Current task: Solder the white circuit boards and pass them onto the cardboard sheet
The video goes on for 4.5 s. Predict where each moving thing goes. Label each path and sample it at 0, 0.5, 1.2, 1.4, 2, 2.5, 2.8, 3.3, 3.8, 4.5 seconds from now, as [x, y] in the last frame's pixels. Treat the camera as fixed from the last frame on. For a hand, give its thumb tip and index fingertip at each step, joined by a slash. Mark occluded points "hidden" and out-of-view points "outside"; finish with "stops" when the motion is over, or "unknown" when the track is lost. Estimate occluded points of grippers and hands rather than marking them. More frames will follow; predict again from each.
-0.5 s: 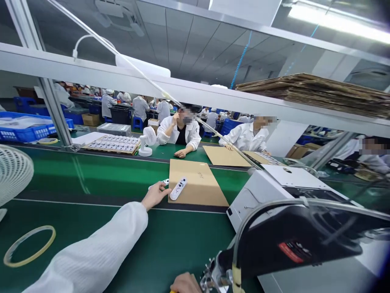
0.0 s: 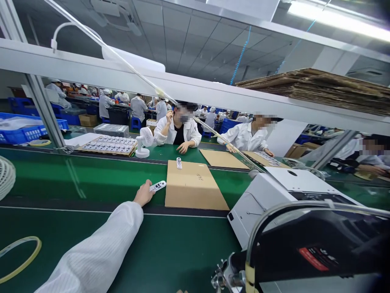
white circuit board: [157, 186] [107, 291] [98, 284] [101, 277] [104, 274] [106, 278] [107, 277] [108, 278] [119, 273] [121, 273]
left hand: [157, 189]/[154, 186] [131, 269]/[143, 258] [124, 253]/[132, 260] [126, 248]/[134, 253] [123, 256]/[128, 271] [119, 267]/[131, 276] [120, 268]/[132, 275] [124, 265]/[130, 265] [127, 264]/[134, 270] [127, 264]/[133, 269]

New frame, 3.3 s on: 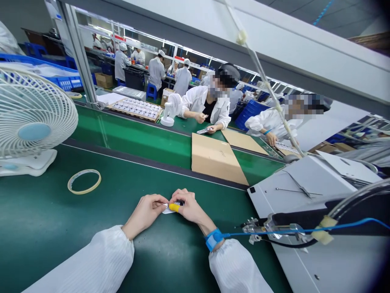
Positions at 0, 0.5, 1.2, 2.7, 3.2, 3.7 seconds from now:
white circuit board: [172, 207] [175, 206] [174, 208] [179, 209] [205, 158] [211, 147]
left hand: [167, 204]/[170, 205] [169, 205]/[173, 209] [168, 204]/[172, 209] [169, 209]/[167, 207] [198, 160]/[190, 159] [192, 193]/[188, 196]
right hand: [167, 203]/[171, 204] [167, 203]/[172, 204] [168, 205]/[172, 206] [175, 213]/[174, 207] unknown

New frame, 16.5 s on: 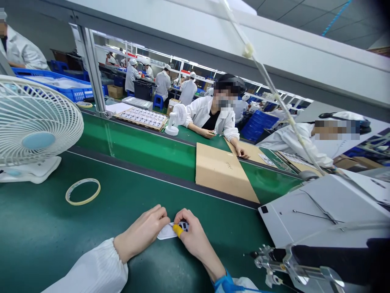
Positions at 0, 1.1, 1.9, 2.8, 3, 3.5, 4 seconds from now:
white circuit board: [172, 230] [181, 234] [186, 235] [189, 233] [188, 233] [185, 233] [184, 233]
left hand: [165, 220]/[164, 230] [175, 233]/[175, 240] [173, 230]/[178, 236] [174, 232]/[179, 237] [174, 232]/[178, 236] [173, 230]/[173, 233] [170, 231]/[173, 234]
right hand: [179, 227]/[177, 225] [187, 235]/[184, 230] [178, 234]/[177, 237] [183, 236]/[180, 236] stops

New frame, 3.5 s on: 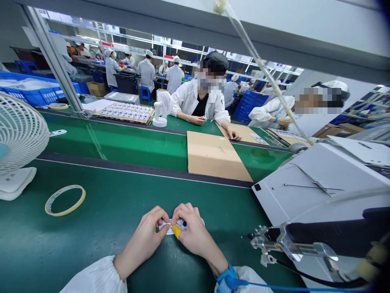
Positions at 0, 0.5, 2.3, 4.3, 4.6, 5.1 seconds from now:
white circuit board: [176, 226] [176, 226] [192, 236] [197, 254] [193, 251] [195, 248]
black electric screwdriver with feed tube: [332, 236] [332, 236] outside [386, 255] [388, 283] outside
left hand: [167, 223]/[168, 226] [165, 224]/[168, 227] [187, 240]/[196, 242] [192, 258]/[203, 265] [189, 254]/[199, 261] [190, 253]/[201, 259]
right hand: [179, 228]/[174, 227] [180, 228]/[175, 226] outside/[375, 213] outside/[308, 234] unknown

